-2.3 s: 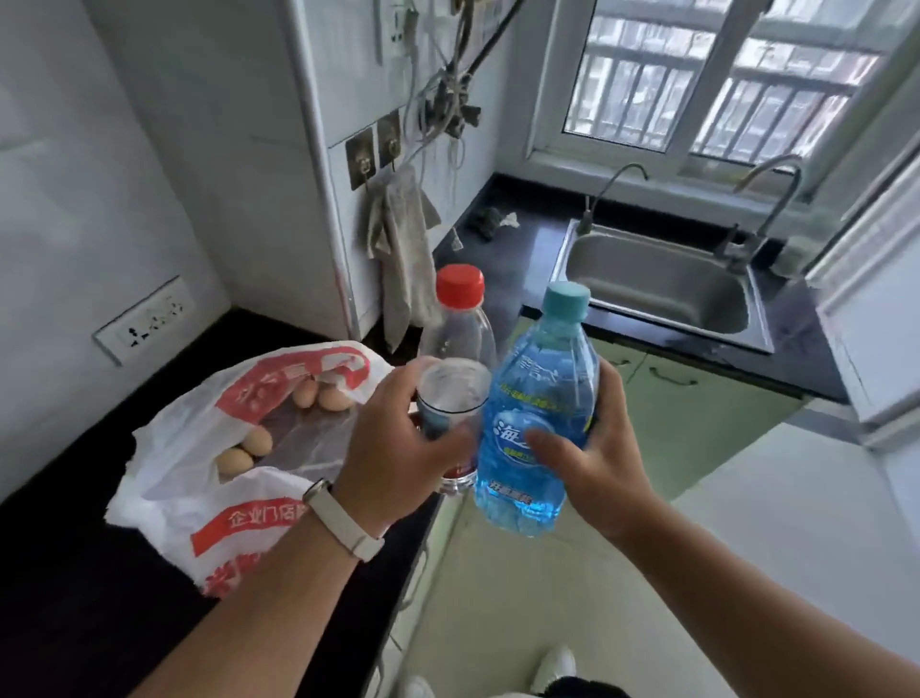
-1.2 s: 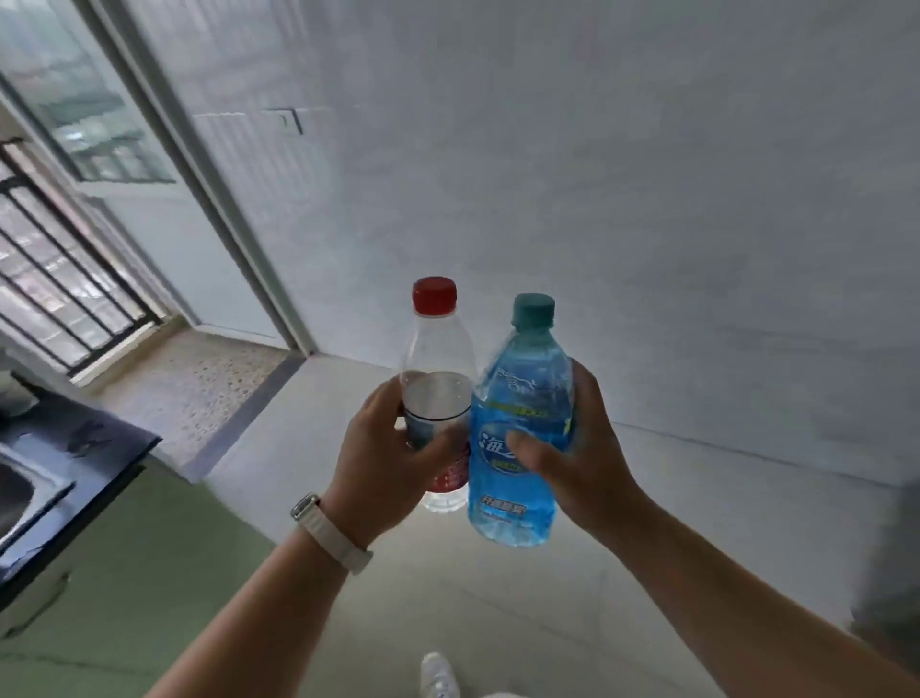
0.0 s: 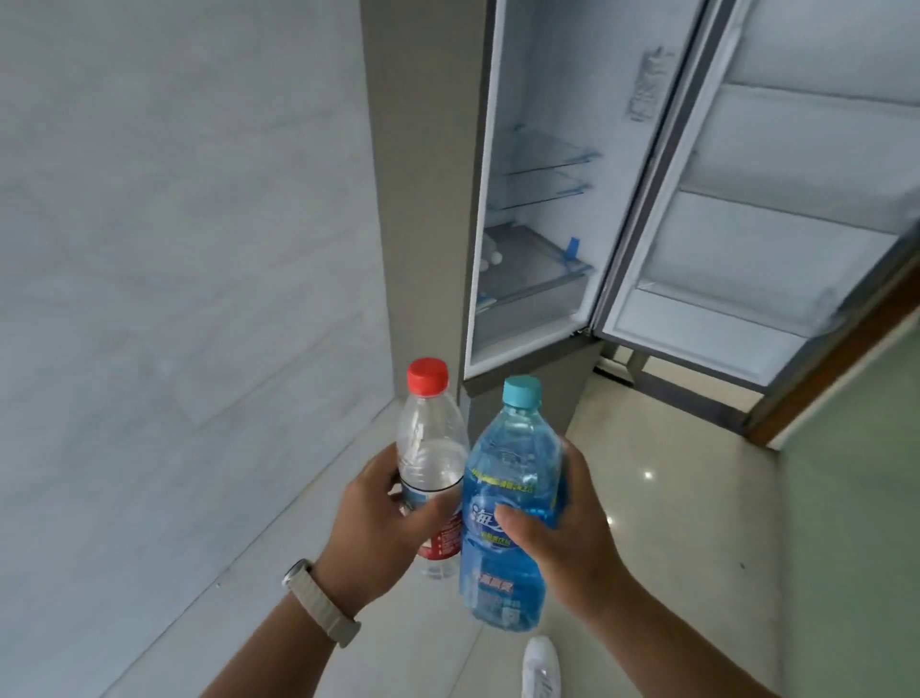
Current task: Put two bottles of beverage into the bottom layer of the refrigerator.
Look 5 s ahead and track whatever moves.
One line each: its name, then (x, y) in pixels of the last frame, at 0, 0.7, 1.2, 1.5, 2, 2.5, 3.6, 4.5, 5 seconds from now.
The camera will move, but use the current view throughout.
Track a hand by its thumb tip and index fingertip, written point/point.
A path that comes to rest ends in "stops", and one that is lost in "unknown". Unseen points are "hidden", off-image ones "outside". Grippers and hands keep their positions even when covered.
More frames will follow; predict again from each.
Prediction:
clear water bottle with red cap: (433, 469) (628, 290) (600, 251) (571, 231) (549, 222) (544, 226) (548, 220) (542, 236) (530, 247)
blue drink bottle with teal cap: (512, 507) (692, 299) (643, 255) (610, 226) (586, 214) (572, 211) (573, 219) (567, 229) (561, 229)
left hand: (459, 491)/(442, 451) (640, 312)/(624, 295) (611, 265)/(596, 257) (578, 248)/(571, 238) (562, 238)/(545, 225) (551, 242)/(542, 226) (555, 231)/(546, 213) (552, 265)/(547, 241) (535, 285)/(539, 262)
right hand: (498, 514)/(521, 446) (679, 307)/(680, 285) (632, 262)/(636, 251) (597, 233)/(608, 225) (570, 226)/(588, 207) (559, 221)/(572, 206) (563, 217)/(571, 210) (578, 254)/(585, 247) (560, 249)/(566, 239)

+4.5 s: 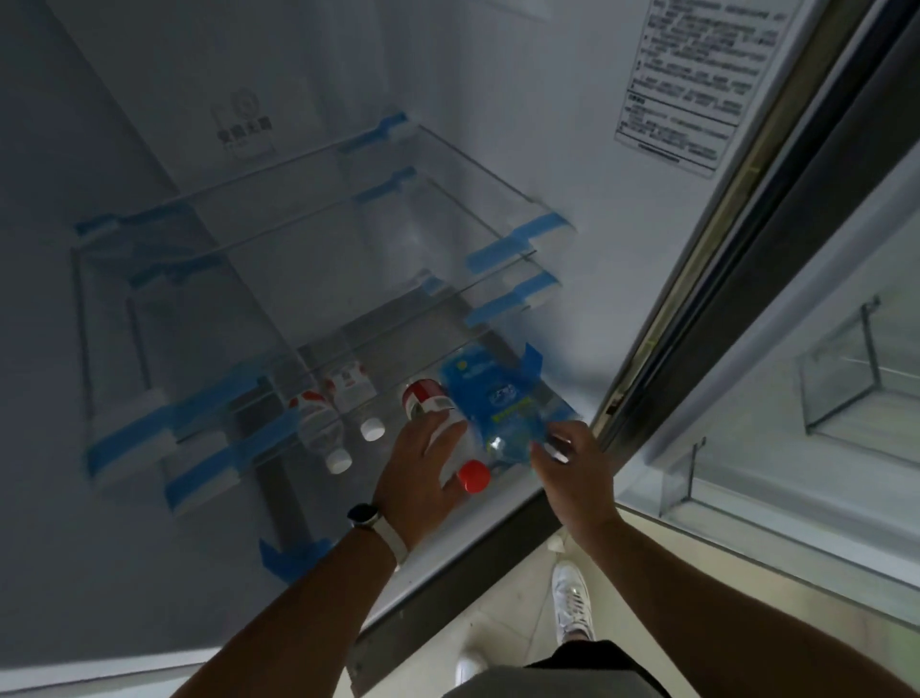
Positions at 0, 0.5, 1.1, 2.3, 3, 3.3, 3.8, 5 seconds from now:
clear water bottle with red cap: (441, 425) (433, 412) (417, 396) (390, 363) (391, 381) (391, 381) hidden hidden
blue drink bottle with teal cap: (496, 403) (489, 385) (468, 367) (432, 339) (433, 354) (433, 354) hidden hidden
left hand: (472, 481)/(458, 423) (450, 493)/(457, 436) (457, 469)/(439, 420) (429, 427)/(418, 387) (585, 567)/(582, 521) outside/(754, 641) unknown
right hand: (527, 449)/(542, 430) (492, 427)/(506, 388) (489, 429)/(497, 369) (463, 399)/(462, 361) (636, 568)/(639, 523) outside unknown

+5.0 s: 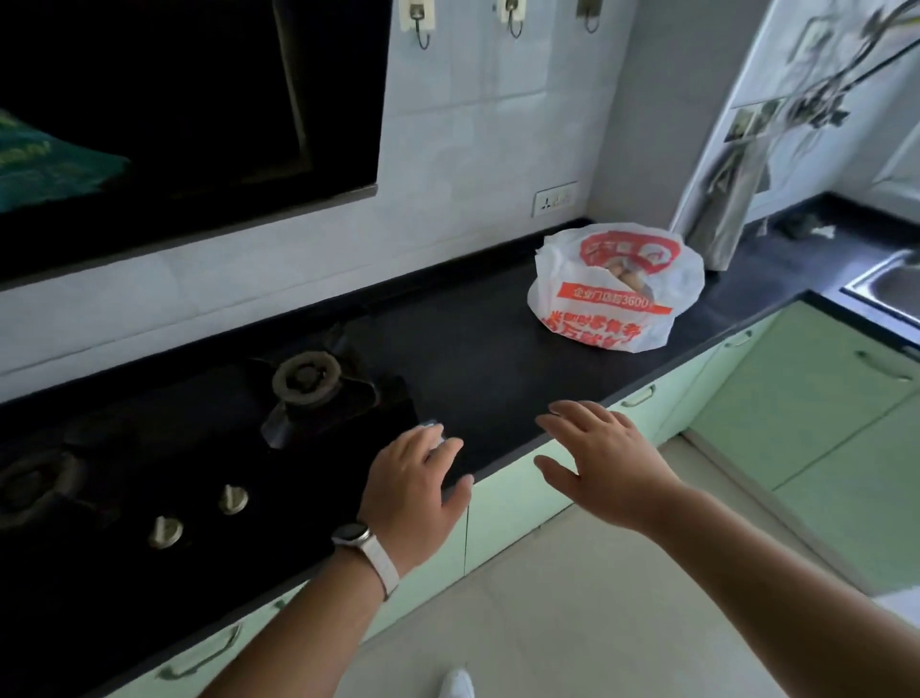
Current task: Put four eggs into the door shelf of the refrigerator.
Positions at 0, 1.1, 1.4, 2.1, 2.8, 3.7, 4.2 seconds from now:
brown egg: (617, 268) (617, 268) (617, 268) (617, 268) (617, 268) (624, 278) (629, 284)
left hand: (462, 476)/(451, 451) (665, 317)/(653, 302) (693, 299)/(683, 284) (653, 266)/(641, 264) (627, 267)/(628, 257) (629, 268)/(619, 267) (635, 286)/(634, 281)
right hand: (535, 457)/(535, 415) (736, 321)/(733, 303) (753, 294)/(747, 279) (696, 251)/(687, 247) (639, 274)/(634, 266) (630, 288)/(621, 282) (646, 274)/(642, 278)

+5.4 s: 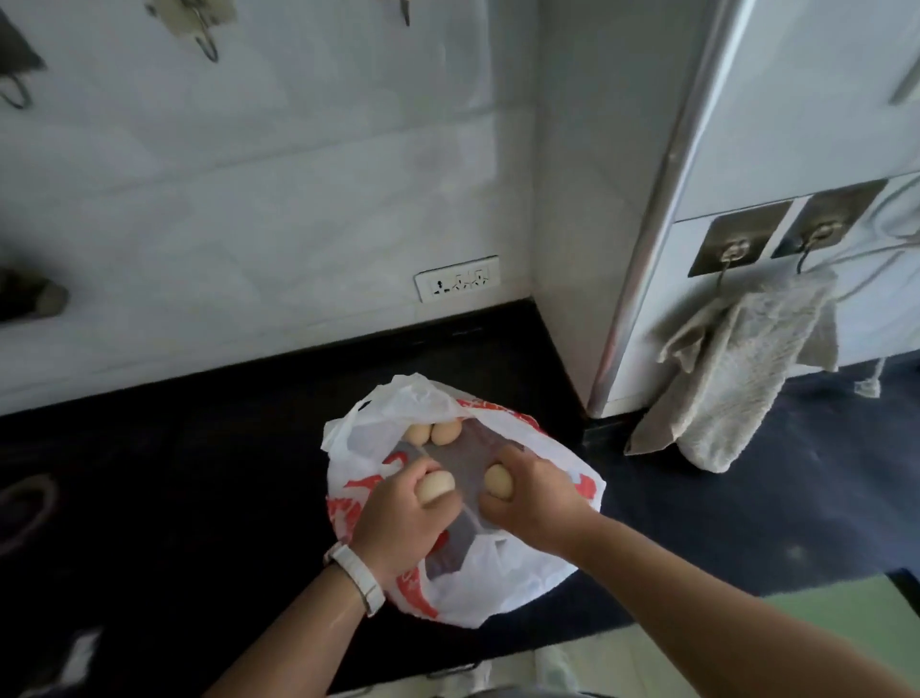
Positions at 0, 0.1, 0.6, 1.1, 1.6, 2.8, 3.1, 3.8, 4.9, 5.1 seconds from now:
brown egg: (434, 486) (420, 499) outside outside hidden hidden hidden hidden hidden hidden
brown egg: (499, 481) (483, 483) (315, 637) outside hidden hidden hidden hidden hidden hidden
left hand: (458, 492)/(452, 488) (447, 503)/(440, 494) (274, 697)/(256, 691) outside unknown
right hand: (479, 499)/(481, 475) (463, 503)/(466, 485) (290, 689)/(288, 659) outside unknown

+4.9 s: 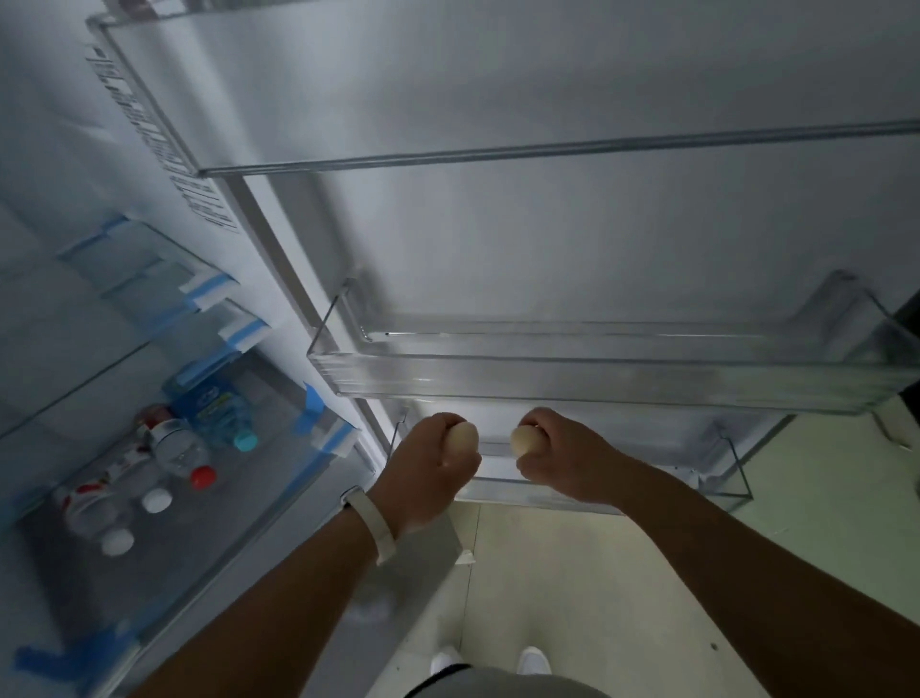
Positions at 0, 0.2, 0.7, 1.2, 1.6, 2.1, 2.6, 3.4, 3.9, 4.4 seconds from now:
brown egg: (460, 440) (466, 434) (479, 449) (478, 452) (473, 442) hidden hidden (427, 459) hidden hidden
brown egg: (528, 440) (535, 434) (525, 452) (523, 456) (526, 459) (533, 446) (533, 446) (533, 446) hidden hidden
left hand: (475, 445)/(472, 433) (482, 445)/(476, 431) (489, 469)/(484, 449) (484, 473)/(482, 452) (485, 441)/(473, 429) (510, 459)/(512, 429) (512, 482)/(521, 455) outside/(638, 661) outside unknown
right hand: (519, 465)/(520, 437) (524, 452)/(522, 431) (517, 470)/(528, 454) (521, 473)/(528, 458) (530, 452)/(542, 449) (556, 444)/(556, 426) (562, 481)/(574, 454) outside unknown

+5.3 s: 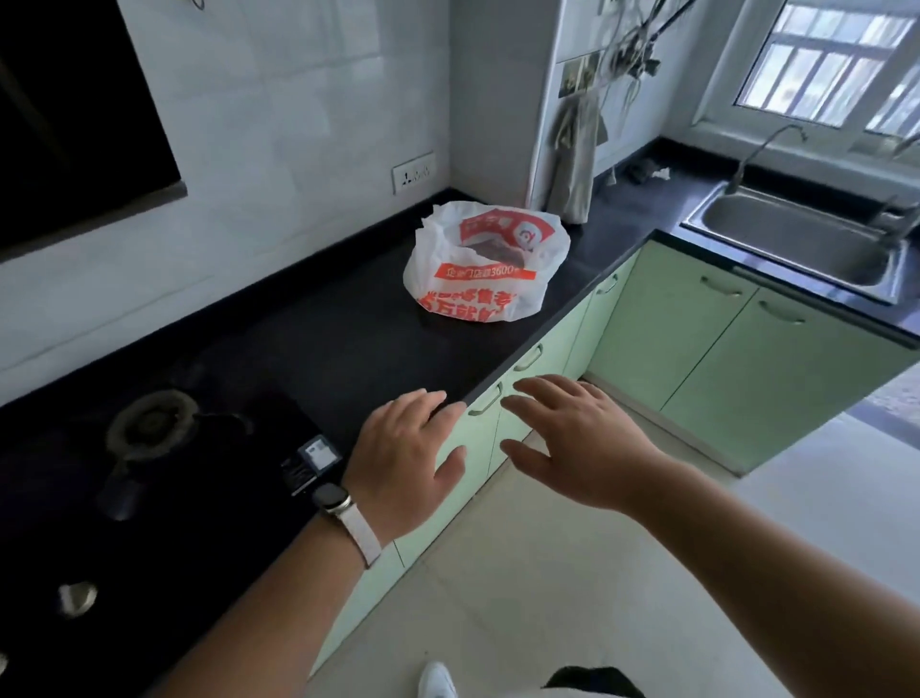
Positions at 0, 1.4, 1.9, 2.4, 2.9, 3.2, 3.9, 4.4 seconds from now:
left hand: (457, 446)/(453, 412) (542, 248)/(530, 243) (501, 222)/(492, 222) (471, 228)/(465, 228) (462, 244)/(457, 240) (453, 250)/(446, 239) (456, 268)/(446, 255) (455, 272)/(452, 260)
right hand: (503, 444)/(503, 401) (578, 244)/(569, 239) (542, 210)/(535, 216) (493, 217)/(482, 210) (474, 224)/(459, 236) (467, 246)/(454, 243) (461, 259)/(450, 254) (466, 264)/(455, 262)

